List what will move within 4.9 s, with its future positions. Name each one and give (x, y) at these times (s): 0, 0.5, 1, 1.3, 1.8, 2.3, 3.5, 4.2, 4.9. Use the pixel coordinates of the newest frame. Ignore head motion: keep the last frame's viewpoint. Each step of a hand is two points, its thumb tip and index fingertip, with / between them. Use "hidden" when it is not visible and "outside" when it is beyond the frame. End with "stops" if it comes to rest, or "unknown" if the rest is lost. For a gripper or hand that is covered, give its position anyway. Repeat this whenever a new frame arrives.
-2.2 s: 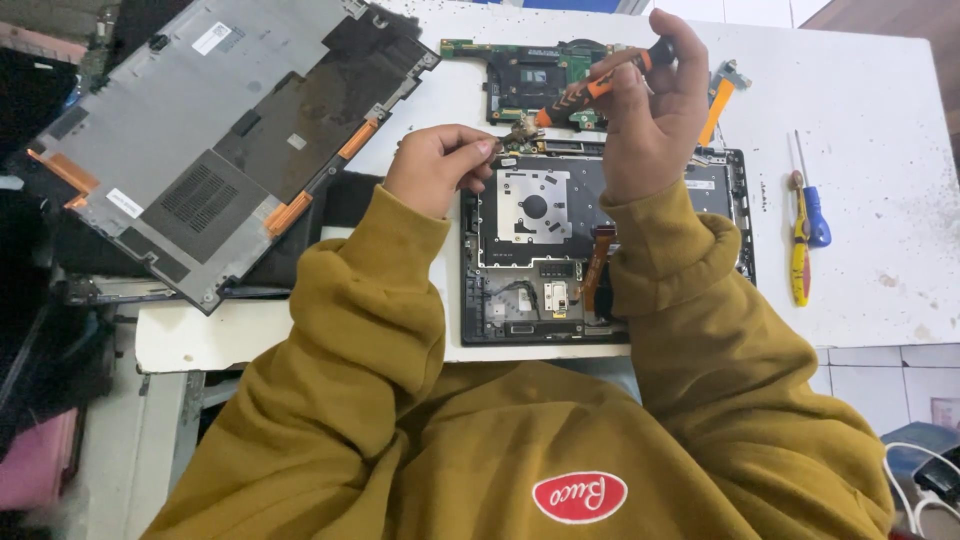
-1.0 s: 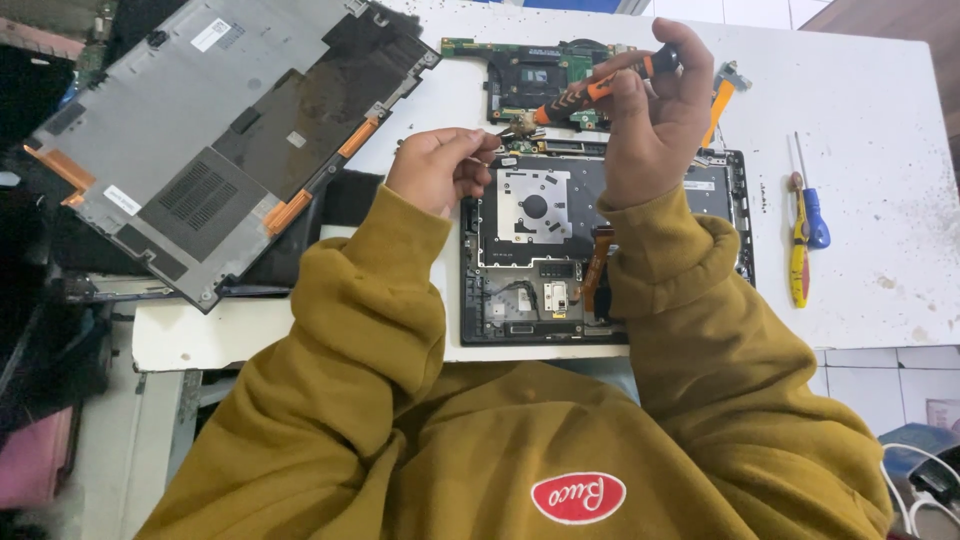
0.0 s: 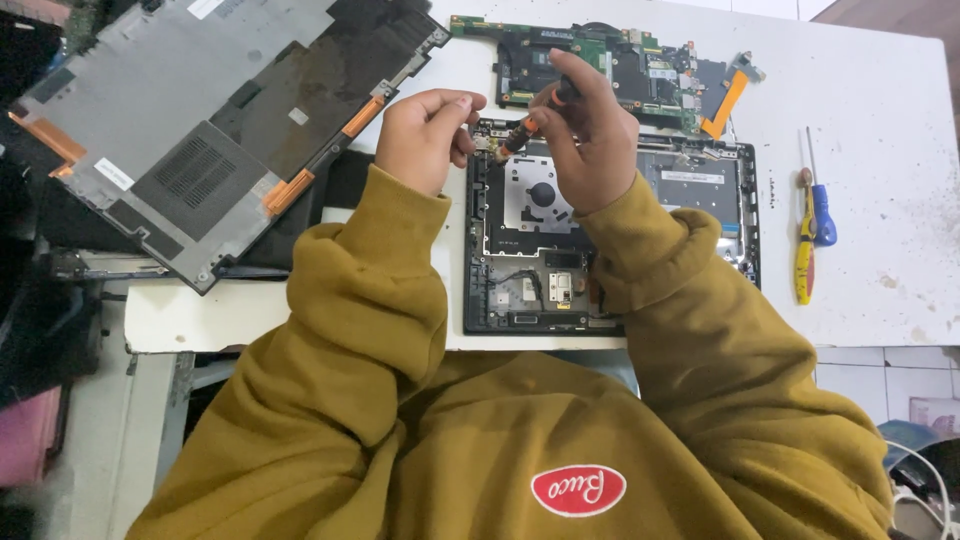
orange and black screwdriver: (533, 121) (529, 126) (520, 125) (514, 126) (522, 124) (521, 124) (520, 122) (513, 129) (512, 128)
left hand: (462, 102)/(486, 105) (463, 102)/(487, 106) (478, 104)/(494, 108) (488, 118)/(494, 120) (484, 111)/(498, 103) (481, 110)/(495, 101) (419, 168)/(429, 173) (432, 196)/(433, 179) (418, 193)/(425, 179)
right hand: (542, 102)/(555, 61) (536, 106)/(548, 67) (541, 111)/(550, 56) (528, 117)/(531, 70) (510, 126)/(524, 72) (514, 120)/(513, 78) (508, 121)/(516, 91) (518, 118)/(516, 80) (515, 119)/(508, 84)

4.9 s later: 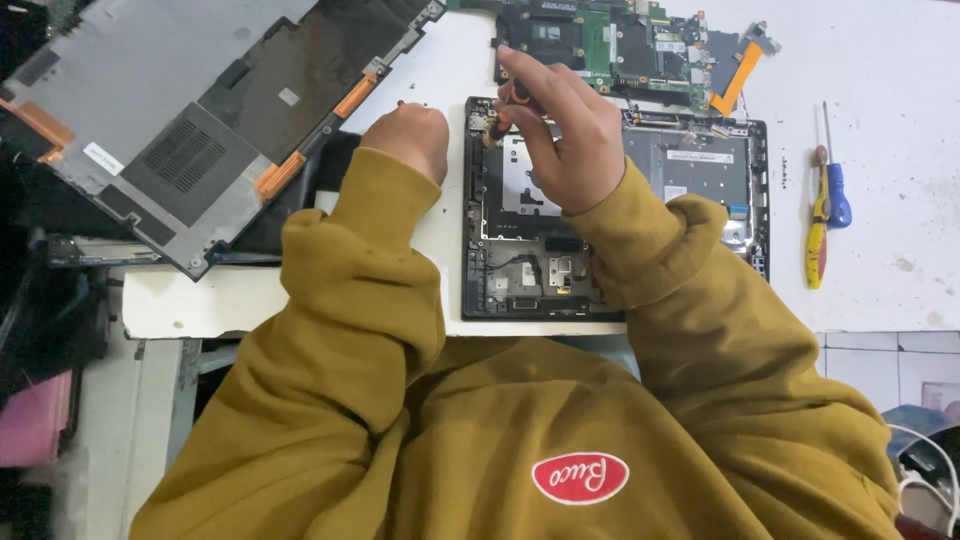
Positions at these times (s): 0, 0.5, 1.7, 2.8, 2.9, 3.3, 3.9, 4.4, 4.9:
orange and black screwdriver: (510, 105) (534, 95) (595, 62) (604, 58) (606, 54) (607, 56) (605, 63) stops
left hand: (417, 177)/(424, 162) (415, 160)/(428, 160) (476, 105)/(481, 110) (481, 99)/(483, 106) (479, 98)/(481, 101) (476, 95)/(481, 99) (479, 99)/(483, 102) stops
right hand: (514, 96)/(505, 58) (550, 72)/(561, 21) (641, 42)/outside (642, 42)/(676, 1) (644, 43)/(674, 3) (637, 50)/(664, 16) stops

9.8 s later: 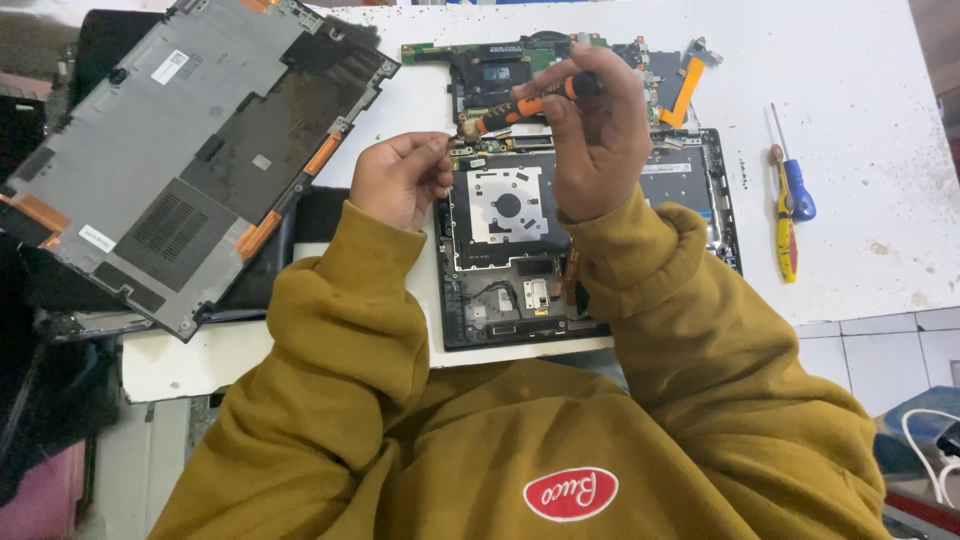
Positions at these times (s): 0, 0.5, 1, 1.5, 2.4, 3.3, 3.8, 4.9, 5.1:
orange and black screwdriver: (530, 106) (529, 107) (524, 113) (478, 151) (477, 145) (534, 95) (552, 78) stops
left hand: (442, 142)/(450, 140) (444, 142)/(454, 145) (414, 131)/(434, 129) (405, 125)/(427, 121) (407, 126)/(427, 120) (441, 155)/(460, 147) (462, 160)/(472, 159) (461, 156)/(464, 155) (457, 154)/(464, 156)
right hand: (560, 91)/(573, 58) (562, 93)/(576, 56) (551, 94)/(565, 57) (486, 126)/(481, 91) (484, 119)/(483, 84) (553, 63)/(566, 31) (575, 48)/(588, 16) (584, 53)/(600, 14) (587, 53)/(603, 15)

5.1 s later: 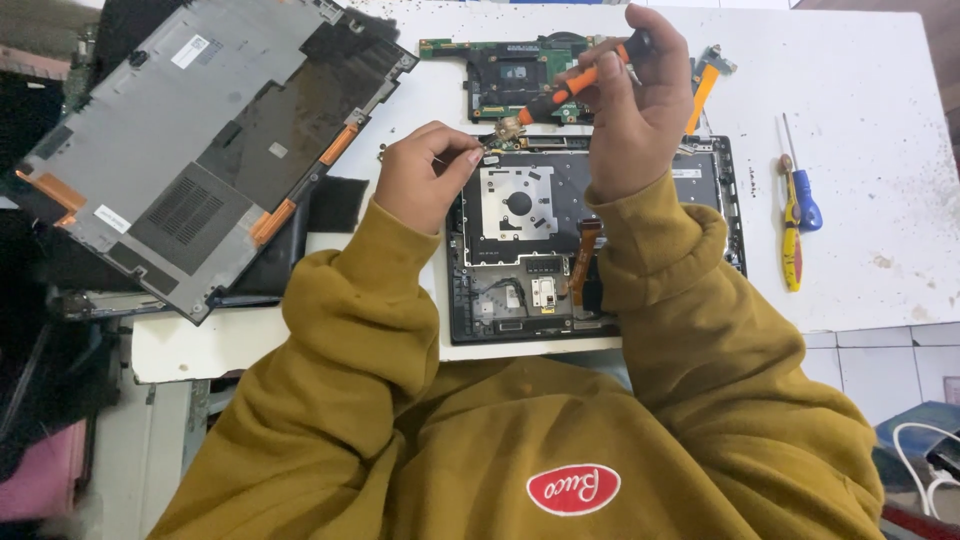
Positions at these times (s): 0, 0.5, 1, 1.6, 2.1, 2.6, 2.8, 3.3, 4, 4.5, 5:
orange and black screwdriver: (578, 83) (576, 85) (571, 91) (571, 90) (572, 89) (572, 91) (572, 90) (518, 126) (507, 133) stops
left hand: (474, 150)/(480, 152) (476, 150)/(480, 153) (474, 152)/(481, 151) (472, 149)/(477, 149) (472, 150)/(477, 148) (474, 152)/(478, 149) (472, 149)/(475, 147) (446, 134)/(453, 134) stops
right hand: (610, 55)/(629, 18) (610, 59)/(629, 22) (602, 66)/(621, 25) (602, 67)/(626, 29) (602, 67)/(623, 27) (600, 66)/(623, 29) (600, 67)/(622, 27) (527, 100)/(535, 65) (515, 108)/(519, 75) stops

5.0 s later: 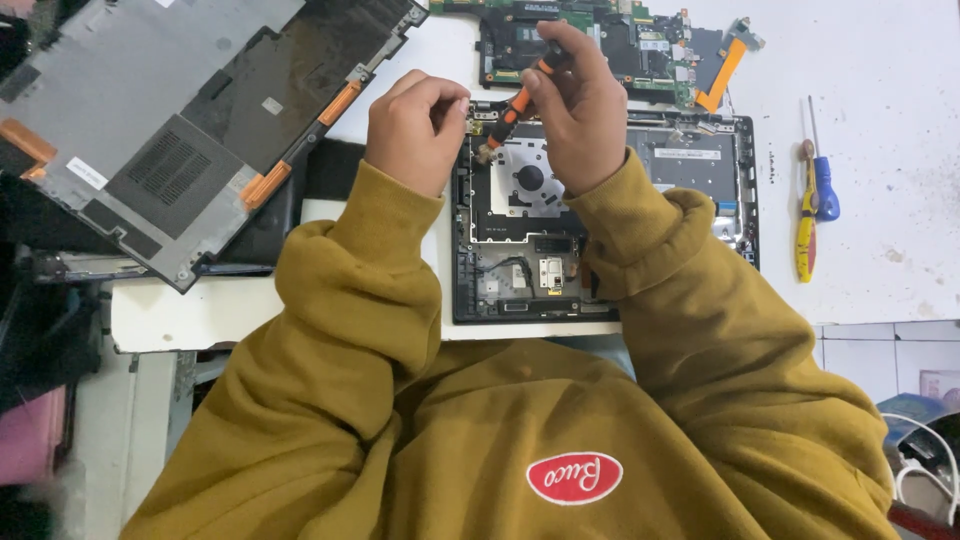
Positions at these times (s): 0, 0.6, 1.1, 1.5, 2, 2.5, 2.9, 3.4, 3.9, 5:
orange and black screwdriver: (521, 100) (512, 110) (512, 119) (504, 118) (508, 120) (492, 118) (476, 128) (488, 127) (466, 125) (497, 102)
left hand: (457, 100)/(466, 99) (459, 101)/(466, 99) (459, 100)/(469, 99) (458, 100)/(468, 97) (476, 209)/(485, 196) (494, 326)/(489, 262) (486, 329)/(478, 262) (484, 331)/(469, 262) (412, 176)/(404, 131) (411, 27)/(422, 18)
right hand: (532, 72)/(540, 34) (524, 84)/(530, 43) (486, 121)/(496, 83) (487, 128)/(490, 75) (492, 125)/(490, 73) (482, 127)/(474, 64) (457, 147)/(448, 80) (465, 139)/(458, 77) (470, 140)/(438, 68) (492, 112)/(492, 57)

